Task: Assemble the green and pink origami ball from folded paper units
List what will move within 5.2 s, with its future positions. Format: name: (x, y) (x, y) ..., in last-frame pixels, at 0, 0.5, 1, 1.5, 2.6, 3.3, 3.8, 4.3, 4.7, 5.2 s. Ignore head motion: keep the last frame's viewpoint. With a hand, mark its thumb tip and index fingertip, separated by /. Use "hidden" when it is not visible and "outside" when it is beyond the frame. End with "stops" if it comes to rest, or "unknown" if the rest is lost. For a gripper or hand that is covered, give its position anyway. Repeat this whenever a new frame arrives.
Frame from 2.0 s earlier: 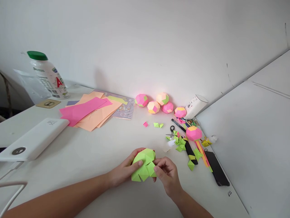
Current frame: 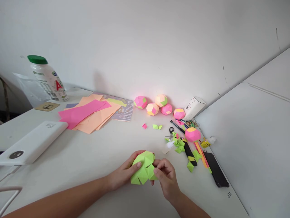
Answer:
left hand: (143, 160)/(150, 153) (143, 160)/(151, 153) (143, 160)/(149, 153) (143, 163)/(149, 154) (143, 180)/(148, 156) (144, 179)/(148, 156) (144, 179)/(147, 156) (143, 181)/(147, 155) (140, 173)/(147, 155) (141, 173)/(148, 155)
right hand: (156, 169)/(159, 174) (155, 170)/(158, 174) (153, 171)/(158, 175) (151, 168)/(154, 173) (149, 170)/(154, 175) (149, 171)/(153, 176) (149, 171)/(154, 176) (149, 170)/(154, 176) stops

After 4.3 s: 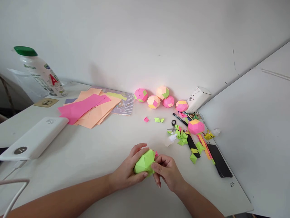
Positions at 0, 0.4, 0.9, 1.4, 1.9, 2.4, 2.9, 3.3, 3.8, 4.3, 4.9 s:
green and pink origami ball in progress: (145, 163) (146, 163) (146, 164) (146, 166) (150, 170) (151, 178) (151, 177) (151, 179) (151, 181) (149, 180) (149, 187)
left hand: (147, 173)/(150, 149) (143, 166)/(150, 148) (144, 166)/(150, 149) (146, 171)/(152, 150) (145, 170)/(148, 152) (149, 165)/(149, 170) (149, 164)/(143, 171) (148, 165)/(143, 169) (149, 168)/(145, 172) (148, 168)/(145, 172) (149, 175)/(144, 178)
right hand: (152, 163)/(157, 169) (152, 163)/(157, 167) (152, 162)/(158, 167) (154, 161)/(160, 166) (154, 168)/(152, 155) (154, 173)/(151, 153) (154, 171)/(151, 156) (154, 171)/(152, 158) (154, 173)/(151, 160) (156, 175)/(152, 166) (153, 181)/(156, 176)

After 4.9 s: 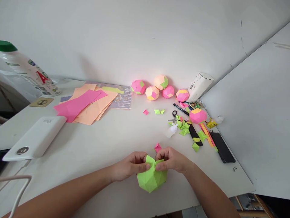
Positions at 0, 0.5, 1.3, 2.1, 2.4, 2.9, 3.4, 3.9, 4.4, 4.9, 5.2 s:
green and pink origami ball in progress: (152, 176) (152, 178) (152, 179) (154, 180) (153, 180) (153, 181) (153, 182) (152, 184) (155, 181) (151, 152) (150, 154)
left hand: (151, 166)/(147, 168) (151, 168)/(148, 171) (152, 169)/(151, 172) (152, 171)/(152, 175) (153, 169)/(153, 173) (152, 162)/(146, 167) (152, 163)/(146, 168) (152, 172)/(150, 172) (152, 170)/(149, 171) (147, 146)/(151, 152) (150, 154)/(148, 159)
right hand: (156, 171)/(158, 166) (155, 172)/(157, 167) (154, 172)/(156, 168) (153, 170)/(156, 168) (153, 169)/(157, 166) (152, 170)/(157, 168) (152, 171)/(156, 168) (151, 174)/(154, 170) (152, 164)/(151, 162) (148, 165)/(156, 136) (146, 167)/(151, 140)

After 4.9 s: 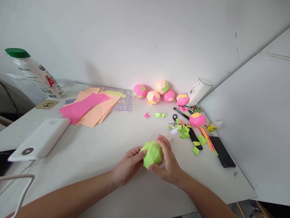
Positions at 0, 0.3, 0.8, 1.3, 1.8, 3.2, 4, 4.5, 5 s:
green and pink origami ball in progress: (152, 154) (151, 156) (152, 157) (152, 158) (152, 160) (149, 161) (148, 164) (149, 164) (151, 148)
left hand: (148, 149)/(152, 154) (151, 157)/(149, 162) (152, 158)/(152, 163) (153, 159)/(155, 163) (152, 158)/(154, 161) (153, 162)/(154, 163) (148, 155)/(153, 160) (143, 144)/(148, 153) (144, 144)/(151, 138)
right hand: (149, 167)/(157, 139) (147, 169)/(152, 143) (145, 172)/(151, 143) (145, 173)/(152, 143) (149, 164)/(152, 141) (144, 180)/(149, 148) (157, 158)/(150, 143) (159, 155)/(161, 157) (158, 155)/(158, 156)

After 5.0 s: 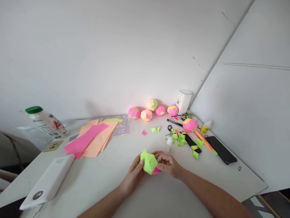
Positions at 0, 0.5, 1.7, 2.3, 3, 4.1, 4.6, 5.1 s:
green and pink origami ball in progress: (150, 162) (154, 172) (156, 181) (154, 177) stops
small translucent white glue bottle: (169, 141) (169, 141) (169, 141) (169, 141) (175, 159) (172, 157) stops
left hand: (143, 159)/(149, 153) (147, 169)/(148, 156) (151, 173)/(151, 179) (149, 170)/(151, 171) (148, 169)/(151, 170) (148, 170)/(151, 172) stops
right hand: (157, 167)/(158, 168) (161, 170)/(165, 168) (178, 141)/(179, 150) (167, 149)/(167, 138) (169, 159)/(171, 154) (167, 153)/(170, 151) stops

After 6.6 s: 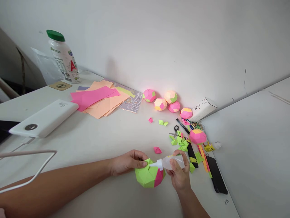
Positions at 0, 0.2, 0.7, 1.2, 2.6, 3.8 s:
green and pink origami ball in progress: (150, 174) (150, 174) (150, 175) (150, 176) (148, 175) (147, 183)
small translucent white glue bottle: (171, 162) (171, 162) (171, 162) (172, 160) (176, 143) (176, 143)
right hand: (171, 158)/(173, 156) (172, 159)/(174, 157) (171, 158)/(173, 156) (176, 154)/(174, 154) (161, 155)/(163, 158) (152, 173)/(149, 164)

